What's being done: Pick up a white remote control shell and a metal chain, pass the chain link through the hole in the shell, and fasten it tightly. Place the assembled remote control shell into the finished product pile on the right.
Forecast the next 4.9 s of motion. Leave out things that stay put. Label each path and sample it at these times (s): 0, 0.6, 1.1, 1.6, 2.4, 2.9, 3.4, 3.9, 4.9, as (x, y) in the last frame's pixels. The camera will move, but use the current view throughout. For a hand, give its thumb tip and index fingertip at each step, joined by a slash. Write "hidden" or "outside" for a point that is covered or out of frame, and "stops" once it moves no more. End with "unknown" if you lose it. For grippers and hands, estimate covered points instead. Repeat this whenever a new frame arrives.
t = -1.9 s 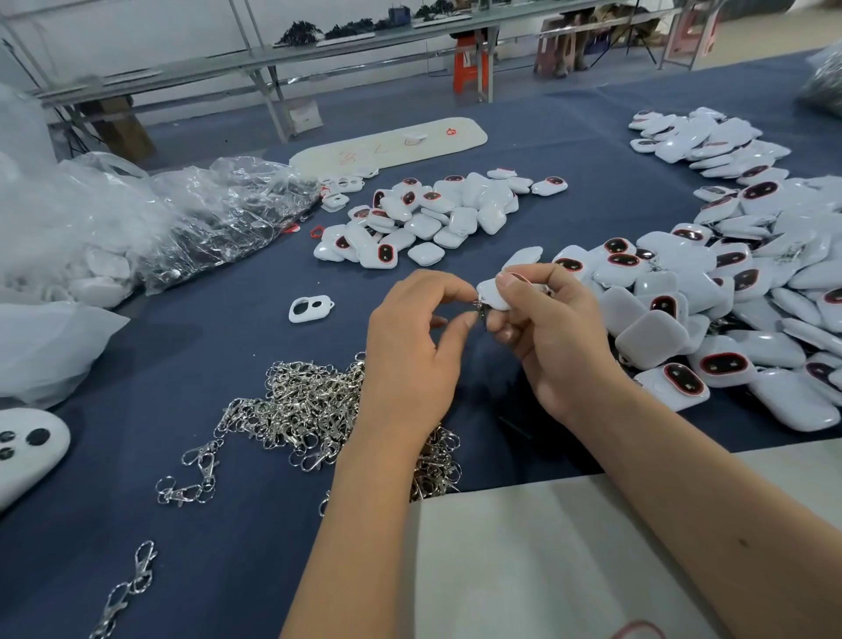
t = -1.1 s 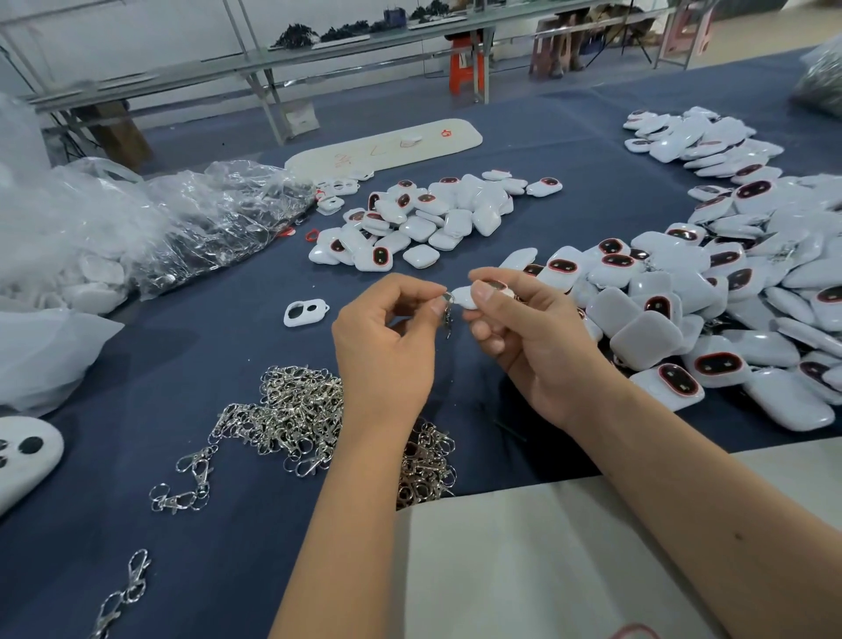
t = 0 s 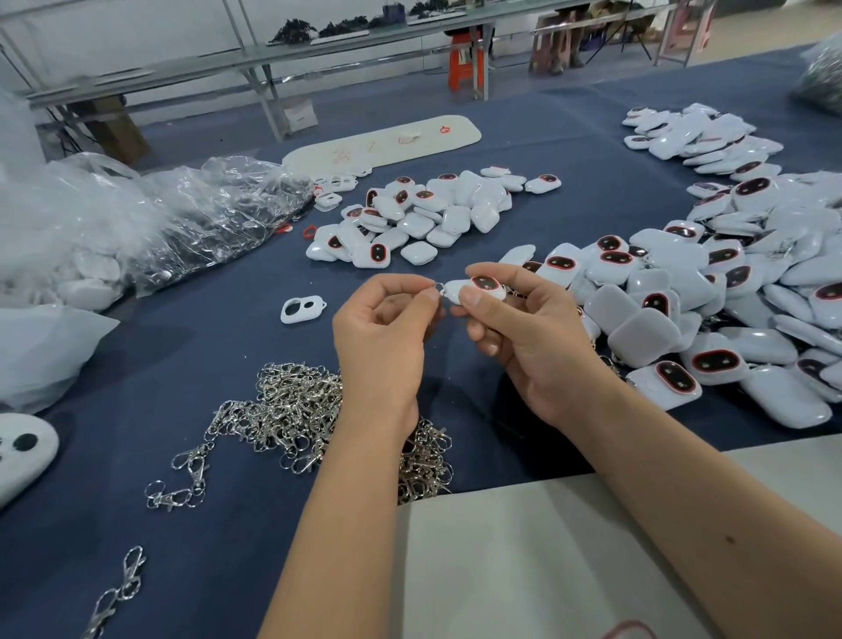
white remote control shell: (474, 290) (475, 291) (464, 292) (476, 290) (479, 299) (522, 286) (565, 273) stops
metal chain with clasp: (438, 296) (439, 308) (427, 285) (434, 300) (444, 321) hidden hidden hidden hidden
white remote control shell: (418, 252) (418, 252) (418, 252) (418, 252) (418, 252) (418, 252) (427, 286) (435, 319) (502, 323)
metal chain with clasp: hidden hidden hidden hidden hidden hidden (377, 345) (402, 353) (430, 295)
left hand: (431, 296)/(431, 290) (426, 310)/(434, 302) (427, 294)/(439, 299) (445, 300)/(449, 296) (451, 332)/(451, 320) (396, 303)/(396, 299) (407, 360)/(388, 342) (406, 350)/(392, 356) (438, 303)/(432, 301)
right hand: (460, 294)/(466, 275) (457, 297)/(469, 279) (454, 294)/(460, 279) (468, 284)/(467, 281) (468, 276)/(475, 300) (512, 260)/(534, 233) (390, 289)/(387, 252) (415, 306)/(426, 317) (449, 317)/(446, 327)

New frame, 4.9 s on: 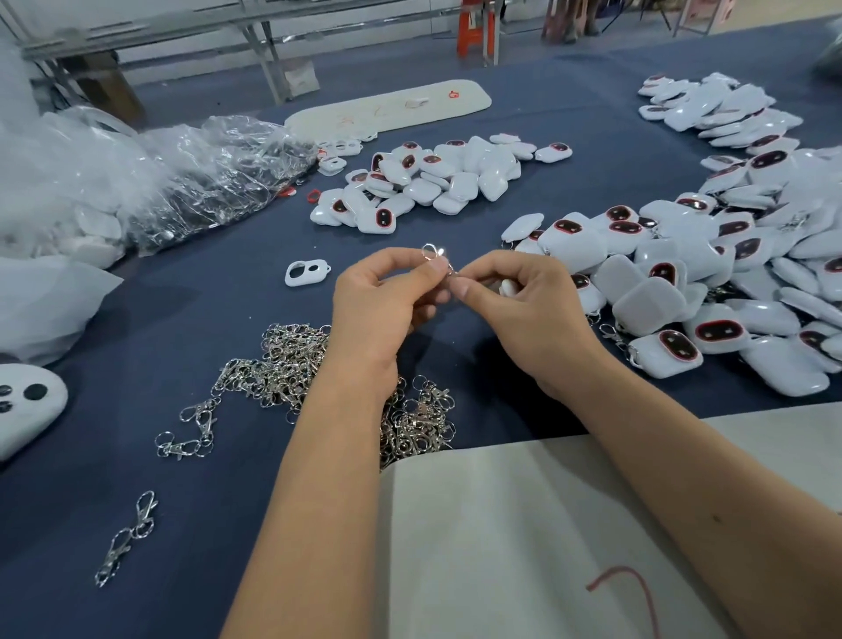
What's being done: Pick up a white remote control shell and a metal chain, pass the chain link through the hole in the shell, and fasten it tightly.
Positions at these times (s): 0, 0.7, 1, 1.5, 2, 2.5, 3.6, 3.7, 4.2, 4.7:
metal chain with clasp: (437, 258) (458, 296) (458, 267) (452, 286) (459, 277) (466, 289) (464, 291) (465, 294) (456, 282) (470, 303)
left hand: (444, 267)/(439, 264) (449, 289)/(455, 291) (448, 277)/(451, 274) (446, 278)/(449, 277) (456, 275)/(456, 272) (452, 274)/(463, 275) (450, 277)/(457, 287) (453, 277)/(459, 286) (437, 272)/(449, 282) (447, 291)/(461, 303)
right hand: (455, 281)/(452, 291) (468, 282)/(465, 285) (467, 270)/(466, 270) (474, 270)/(467, 276) (470, 274)/(461, 276) (472, 273)/(467, 282) (471, 283)/(464, 283) (472, 283)/(465, 283) (483, 299)/(481, 258) (514, 227)/(524, 250)

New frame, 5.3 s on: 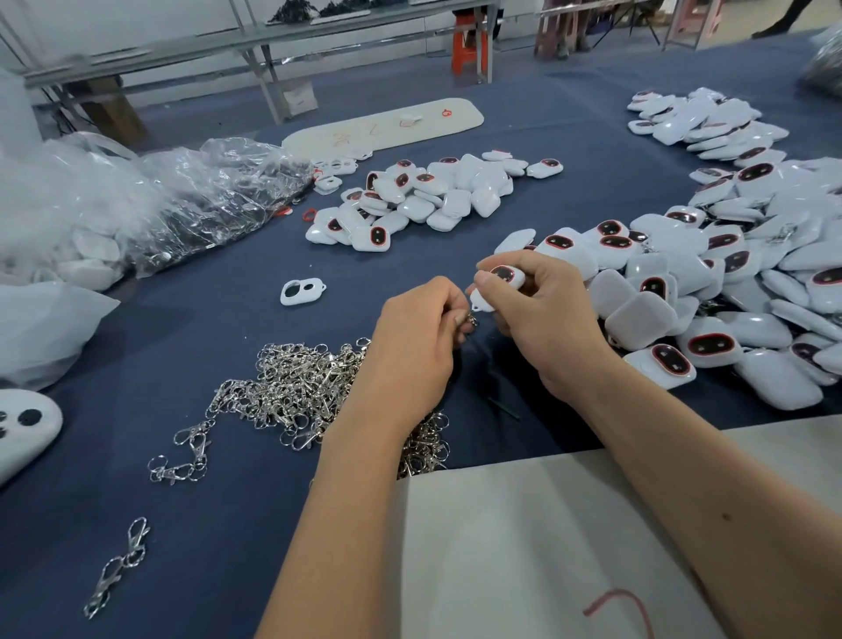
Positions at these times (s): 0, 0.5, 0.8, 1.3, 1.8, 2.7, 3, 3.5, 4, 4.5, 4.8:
white remote control shell: (496, 287) (498, 289) (507, 289) (487, 286) (479, 276) (476, 277) (466, 290) (478, 267) stops
metal chain with clasp: (470, 320) (470, 331) (475, 326) (467, 303) (452, 305) (443, 309) (443, 303) (443, 292) (445, 295) (436, 300) (452, 297)
left hand: (446, 315)/(460, 325) (445, 305)/(458, 315) (445, 313)/(462, 316) (454, 298)/(466, 287) (439, 287)/(445, 282) (442, 293)/(438, 288) (427, 320)/(439, 321) (442, 290)/(451, 284) (424, 293)/(438, 302) (433, 294)/(444, 284) (443, 285)/(450, 283)
right hand: (481, 275)/(477, 279) (480, 287)/(480, 286) (475, 284)/(484, 290) (480, 259)/(470, 273) (475, 282)/(461, 260) (466, 287)/(468, 263) (452, 313)/(459, 278) (469, 286)/(474, 249) (465, 294)/(470, 258) (466, 292)/(468, 248) (473, 283)/(470, 250)

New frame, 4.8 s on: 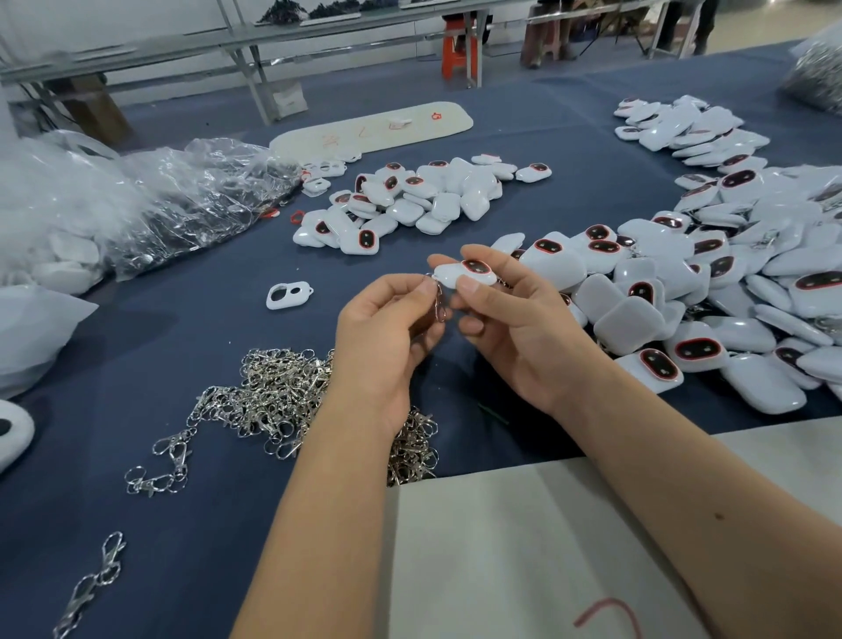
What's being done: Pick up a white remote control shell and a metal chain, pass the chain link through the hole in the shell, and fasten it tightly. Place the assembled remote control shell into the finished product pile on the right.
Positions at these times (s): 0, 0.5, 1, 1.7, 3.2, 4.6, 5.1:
white remote control shell: (464, 274) (458, 285) (483, 284) (521, 284) hidden hidden hidden
white remote control shell: (359, 241) (359, 241) (359, 241) (365, 268) (493, 301) (506, 292) (507, 291)
metal chain with clasp: hidden hidden hidden (422, 383) (444, 319) stops
left hand: (432, 289)/(439, 288) (427, 313)/(430, 317) (365, 315)/(358, 325) (425, 396)/(402, 369) (428, 330)/(438, 327) (436, 298)/(445, 307) (434, 295)/(443, 304)
right hand: (462, 288)/(459, 254) (447, 302)/(449, 260) (476, 279)/(476, 233) (381, 277)/(371, 255) (457, 313)/(458, 295) (456, 304)/(477, 289) (455, 296)/(481, 282)

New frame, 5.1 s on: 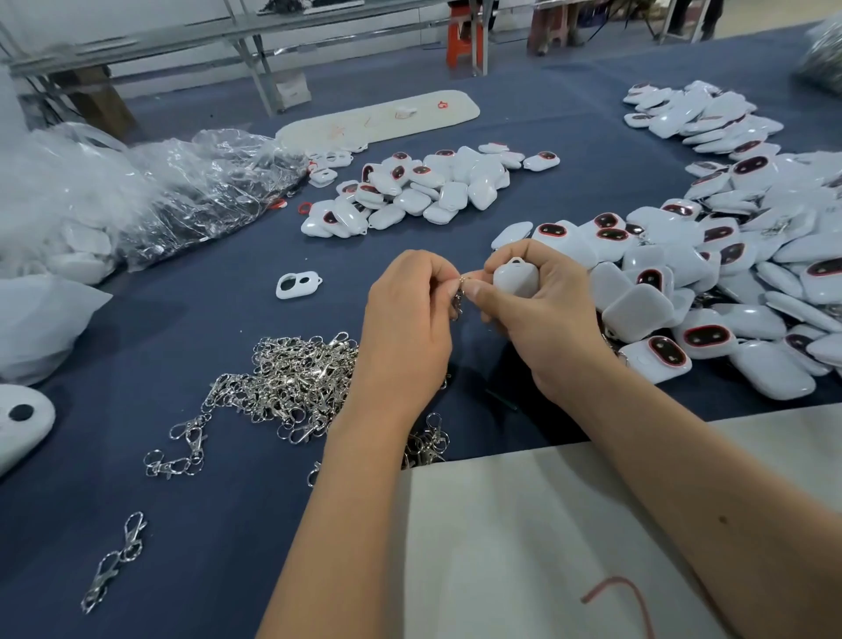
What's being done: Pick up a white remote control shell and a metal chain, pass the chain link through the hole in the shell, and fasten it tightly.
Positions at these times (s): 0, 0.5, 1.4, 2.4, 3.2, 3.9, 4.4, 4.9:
white remote control shell: (516, 278) (494, 274) (489, 282) (484, 285) (475, 272) (474, 261) (473, 273) (475, 260)
metal chain with clasp: (457, 302) (464, 309) (465, 311) (451, 306) (436, 303) (443, 284) (442, 288) (449, 293)
left hand: (443, 282)/(452, 291) (440, 299)/(455, 310) (442, 294)/(453, 300) (430, 305)/(451, 304) (432, 290)/(445, 283) (439, 276)/(433, 266) (422, 296)/(440, 293) (439, 279)/(450, 277)
right hand: (464, 284)/(490, 270) (496, 260)/(486, 257) (492, 277)/(479, 277) (477, 268)/(477, 274) (462, 275)/(467, 262) (470, 266)/(463, 245) (464, 271)/(463, 265) (474, 261)/(462, 242)

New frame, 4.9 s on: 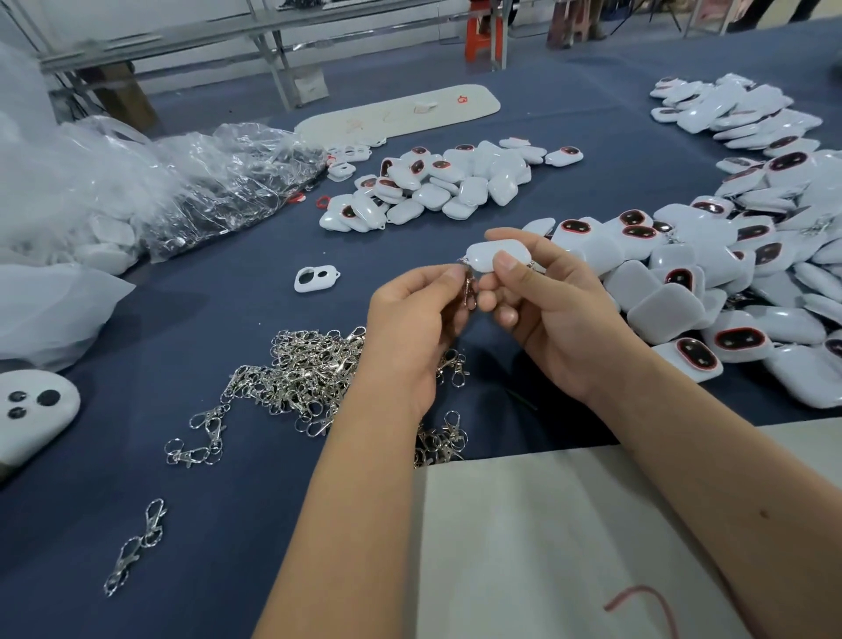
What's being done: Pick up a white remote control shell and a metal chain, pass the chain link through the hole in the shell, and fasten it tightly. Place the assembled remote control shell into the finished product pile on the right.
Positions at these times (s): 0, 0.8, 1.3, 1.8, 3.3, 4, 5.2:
white remote control shell: (497, 256) (518, 254) hidden hidden (553, 280) stops
metal chain with clasp: (470, 289) (482, 275) hidden hidden hidden hidden hidden
white remote control shell: (459, 208) (459, 208) (459, 208) (455, 208) (474, 305) (503, 284) (494, 294)
metal chain with clasp: hidden hidden hidden (431, 339) (425, 323) (448, 289) (448, 283)
left hand: (459, 275)/(471, 273) (467, 278)/(474, 288) (477, 367)/(454, 326) (427, 326)/(416, 329) (404, 317)/(418, 304) (434, 306)/(435, 293) (440, 288)/(440, 285)
right hand: (497, 257)/(484, 237) (514, 250)/(516, 237) (485, 277)/(492, 235) (441, 241)/(427, 206) (439, 316)/(431, 273) (468, 276)/(466, 286) (460, 286)/(443, 285)

